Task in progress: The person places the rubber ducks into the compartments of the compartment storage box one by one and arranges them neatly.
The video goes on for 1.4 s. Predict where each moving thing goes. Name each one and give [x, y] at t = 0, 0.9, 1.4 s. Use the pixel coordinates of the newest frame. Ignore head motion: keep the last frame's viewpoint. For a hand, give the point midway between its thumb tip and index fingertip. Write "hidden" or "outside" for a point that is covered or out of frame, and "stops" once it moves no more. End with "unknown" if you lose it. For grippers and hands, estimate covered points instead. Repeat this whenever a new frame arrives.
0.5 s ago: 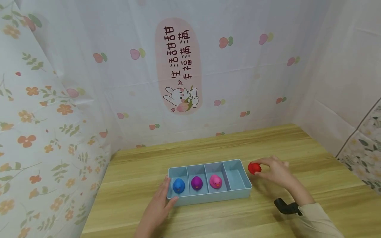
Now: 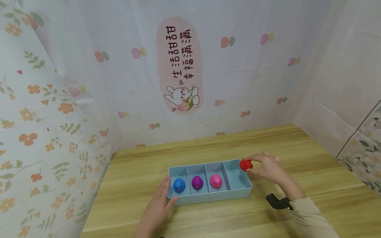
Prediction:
red rubber duck: [246, 165] [235, 174] [235, 177]
right hand: [248, 167] [237, 178] [236, 180]

